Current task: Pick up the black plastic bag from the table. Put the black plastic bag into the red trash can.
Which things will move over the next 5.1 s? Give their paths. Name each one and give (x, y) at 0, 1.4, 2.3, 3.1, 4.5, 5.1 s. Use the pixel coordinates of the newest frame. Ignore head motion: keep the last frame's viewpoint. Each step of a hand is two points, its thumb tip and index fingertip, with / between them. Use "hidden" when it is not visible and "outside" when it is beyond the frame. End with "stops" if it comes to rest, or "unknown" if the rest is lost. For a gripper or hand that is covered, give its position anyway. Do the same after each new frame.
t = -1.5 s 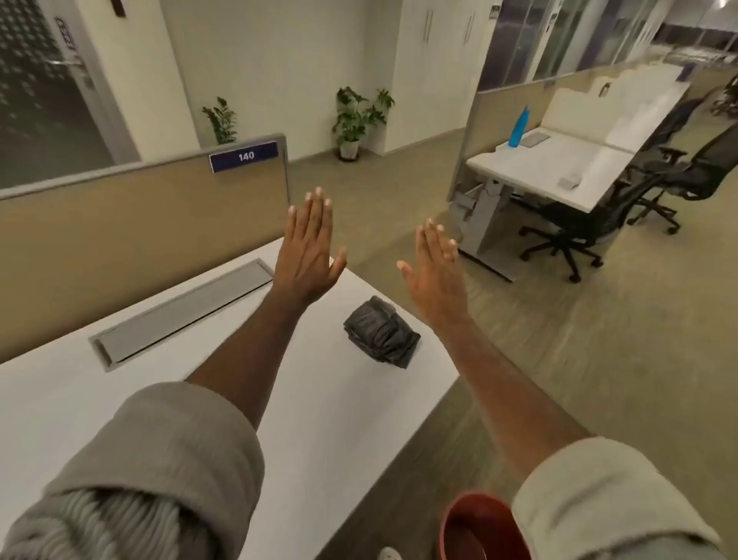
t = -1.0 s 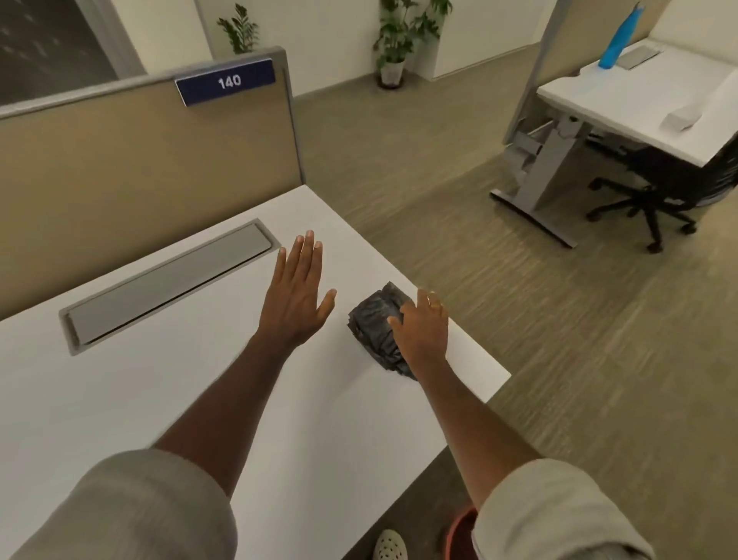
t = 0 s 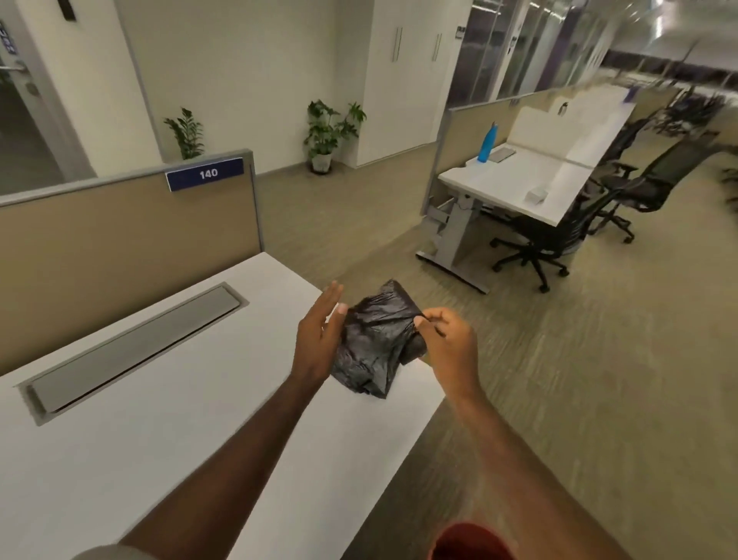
black plastic bag: (378, 335) outside outside outside outside outside
left hand: (346, 303)/(343, 286) (542, 517)/(526, 540) (471, 525)/(464, 531) (451, 518)/(455, 527) (437, 543)/(445, 551) outside
right hand: (419, 318)/(419, 321) (561, 539)/(553, 532) outside (518, 559)/outside outside outside

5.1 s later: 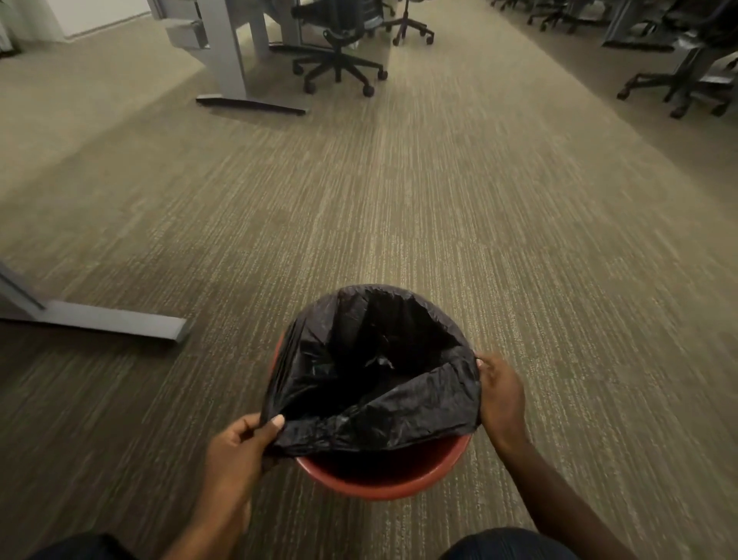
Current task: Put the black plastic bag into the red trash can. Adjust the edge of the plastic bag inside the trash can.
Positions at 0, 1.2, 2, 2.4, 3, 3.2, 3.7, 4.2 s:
black plastic bag: (374, 372) (401, 371) (385, 357) (383, 361) (379, 393) (379, 390) (383, 375) (376, 399)
left hand: (281, 421)/(283, 422) (304, 406)/(304, 406) (294, 362)/(305, 365) (324, 307)/(326, 303) (371, 457)/(363, 454) (395, 460)/(383, 443) (368, 318)/(363, 283) (340, 294)/(324, 315)
right hand: (483, 360)/(469, 363) (511, 388)/(499, 374) (449, 406)/(433, 399) (509, 311)/(498, 302) (365, 396)/(375, 390) (356, 390)/(364, 389) (353, 420)/(370, 412) (366, 427)/(369, 401)

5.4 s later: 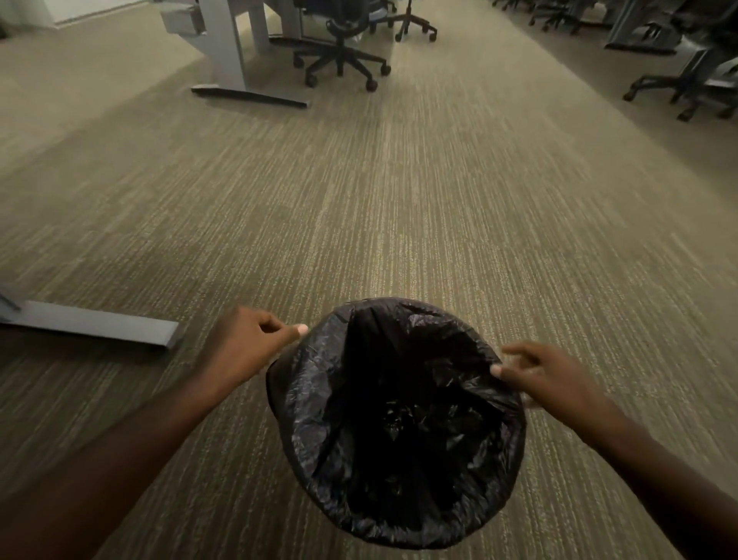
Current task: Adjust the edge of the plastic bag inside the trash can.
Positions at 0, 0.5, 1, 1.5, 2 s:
black plastic bag: (399, 420) (375, 404) (226, 322) (175, 322) (166, 321)
red trash can: (399, 425) (365, 416) (197, 350) (150, 346) (144, 346)
left hand: (305, 326)/(288, 344) (282, 354)/(269, 372) (123, 302)/(104, 320) (77, 316)/(45, 330) (81, 297)/(69, 319)
right hand: (494, 369)/(498, 350) (477, 378)/(472, 366) (321, 291)/(322, 290) (264, 280)/(268, 278) (246, 270)/(258, 271)

